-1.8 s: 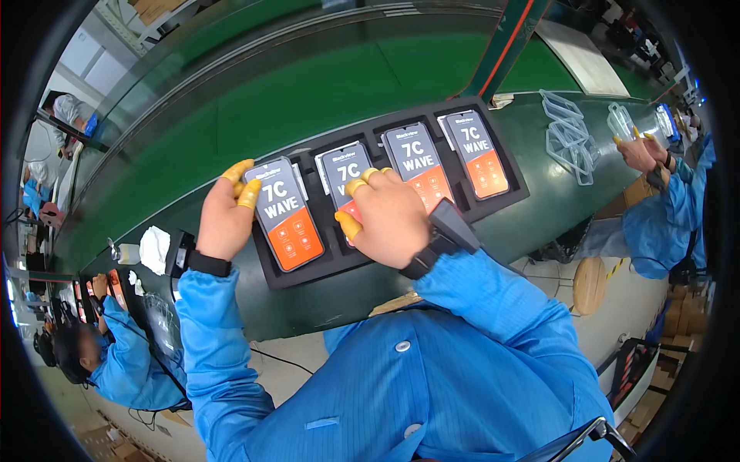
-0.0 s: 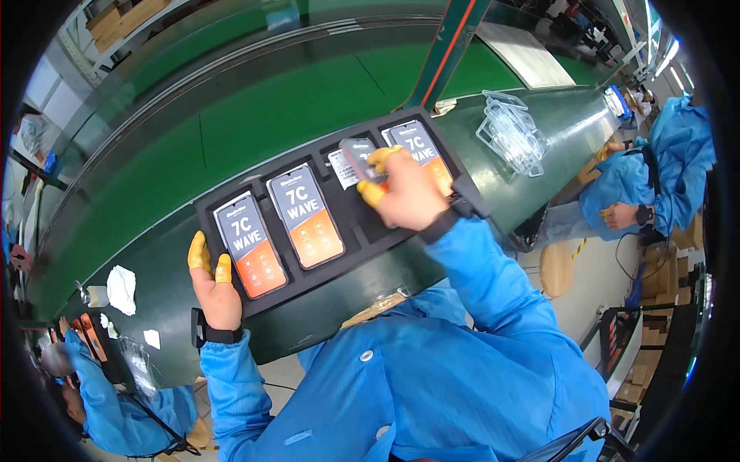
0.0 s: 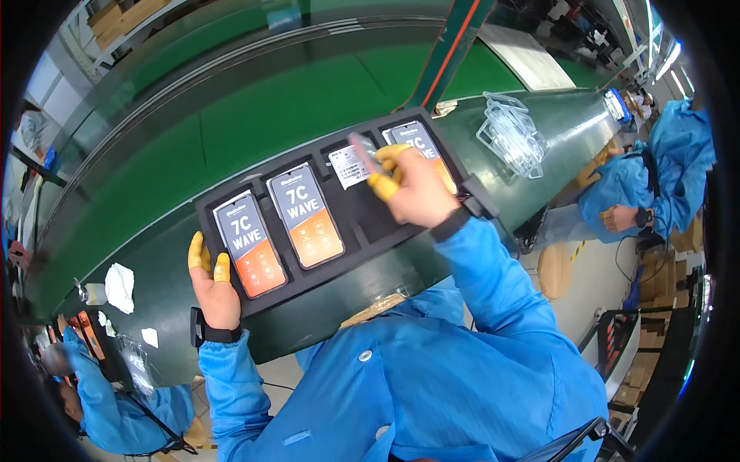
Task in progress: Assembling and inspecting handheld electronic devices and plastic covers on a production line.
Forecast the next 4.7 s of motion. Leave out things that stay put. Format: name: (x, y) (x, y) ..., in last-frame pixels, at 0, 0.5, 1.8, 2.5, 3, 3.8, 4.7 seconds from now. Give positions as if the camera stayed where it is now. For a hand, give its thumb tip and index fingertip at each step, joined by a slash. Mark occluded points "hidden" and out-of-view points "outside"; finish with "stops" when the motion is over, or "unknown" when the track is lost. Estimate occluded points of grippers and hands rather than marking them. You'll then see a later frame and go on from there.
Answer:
black foam tray: (338, 208) (338, 208) (347, 207) (384, 234) (465, 300) (573, 427) (661, 349)
phone with 7C WAVE screen film: (250, 245) (250, 245) (248, 245) (244, 245) (284, 208) (548, 317) (654, 290)
phone with 7C WAVE screen film: (305, 216) (305, 216) (305, 215) (317, 241) (373, 259) (541, 387) (649, 329)
phone with 7C WAVE screen film: (370, 162) (363, 179) (371, 188) (404, 236) (463, 300) (538, 447) (646, 370)
phone with 7C WAVE screen film: (421, 154) (421, 154) (433, 164) (489, 228) (534, 329) outside (649, 402)
left hand: (222, 257)/(204, 233) (218, 257)/(209, 237) (204, 251)/(223, 250) (197, 225)/(231, 224) (284, 167)/(324, 186) (566, 273)/(546, 290) (663, 264)/(648, 275)
right hand: (381, 177)/(386, 159) (357, 193)/(365, 174) (448, 156)/(457, 147) (495, 255)/(487, 242) (518, 337)/(512, 321) outside (616, 435)/(617, 423)

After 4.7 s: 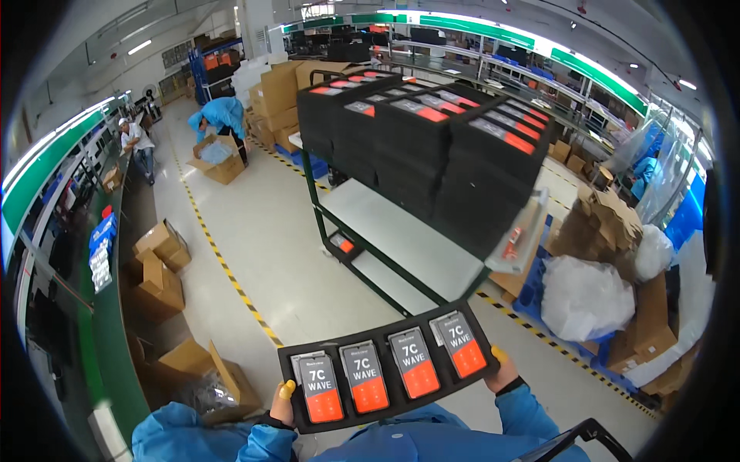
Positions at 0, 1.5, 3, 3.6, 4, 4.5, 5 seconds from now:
black foam tray: (390, 370) (338, 269) (348, 225) hidden hidden hidden hidden
phone with 7C WAVE screen film: (320, 387) (319, 289) hidden hidden hidden hidden hidden
phone with 7C WAVE screen film: (364, 377) (338, 278) hidden hidden hidden hidden hidden
phone with 7C WAVE screen film: (414, 363) (354, 266) hidden hidden hidden hidden hidden
phone with 7C WAVE screen film: (460, 344) (365, 255) hidden hidden hidden hidden hidden
left hand: (287, 381)/(303, 375) (301, 283)/(302, 284) (279, 363)/(289, 370) (314, 382)/(324, 379) (343, 385)/(355, 386) (256, 380)/(260, 379) (314, 382)/(320, 380)
right hand: (493, 346)/(478, 342) (396, 262)/(394, 261) (342, 252)/(344, 258) (216, 296)/(222, 301) (252, 358)/(257, 356) (230, 322)/(235, 319) (239, 364)/(244, 363)

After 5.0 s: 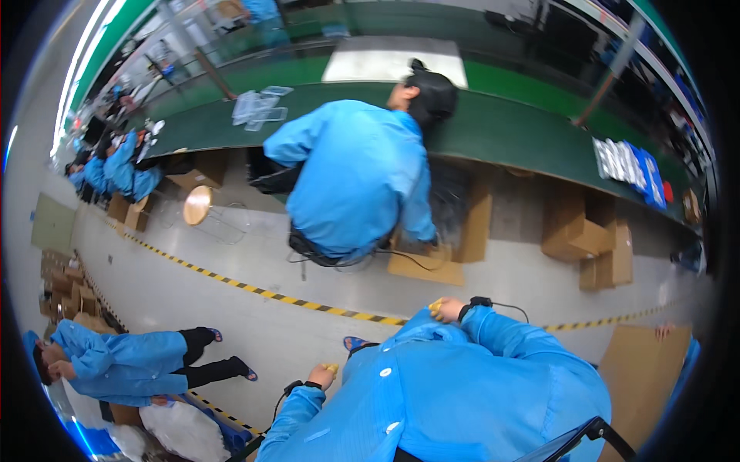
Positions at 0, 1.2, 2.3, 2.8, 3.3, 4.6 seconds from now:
left hand: (336, 364)/(336, 367) (214, 308)/(216, 313) (151, 219)/(151, 221) (181, 166)/(182, 159) (180, 142)/(178, 133) (177, 143)/(175, 138)
right hand: (429, 307)/(429, 309) (266, 218)/(266, 220) (245, 143)/(247, 144) (230, 135)/(235, 126) (222, 132)/(224, 121) (216, 139)/(221, 132)

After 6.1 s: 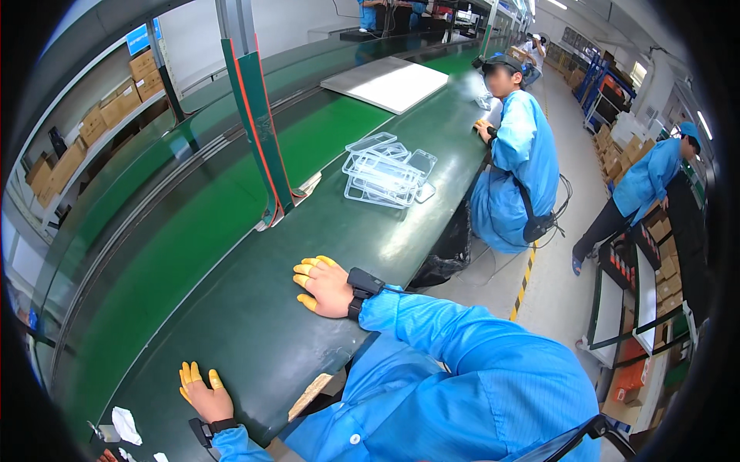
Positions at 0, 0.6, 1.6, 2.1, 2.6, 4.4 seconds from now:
left hand: (209, 376)/(190, 367) (215, 371)/(197, 362) (218, 367)/(201, 360) (190, 381)/(177, 369) unknown
right hand: (302, 296)/(298, 276) (309, 290)/(304, 274) (317, 283)/(309, 271) stops

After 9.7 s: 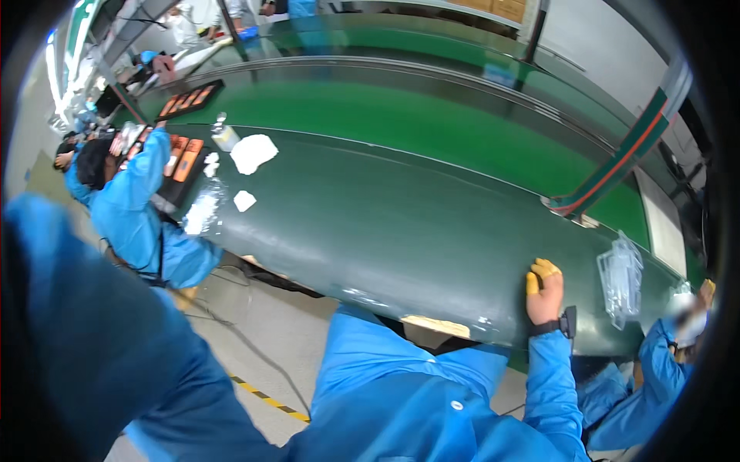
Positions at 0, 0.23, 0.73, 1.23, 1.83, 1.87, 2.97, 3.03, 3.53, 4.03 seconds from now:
right hand: (531, 273)/(533, 266) (539, 265)/(541, 258) (535, 267)/(536, 260) (535, 269)/(538, 263) (538, 266)/(539, 261) (540, 266)/(540, 260) (498, 260)/(497, 254) (497, 261)/(496, 254) unknown

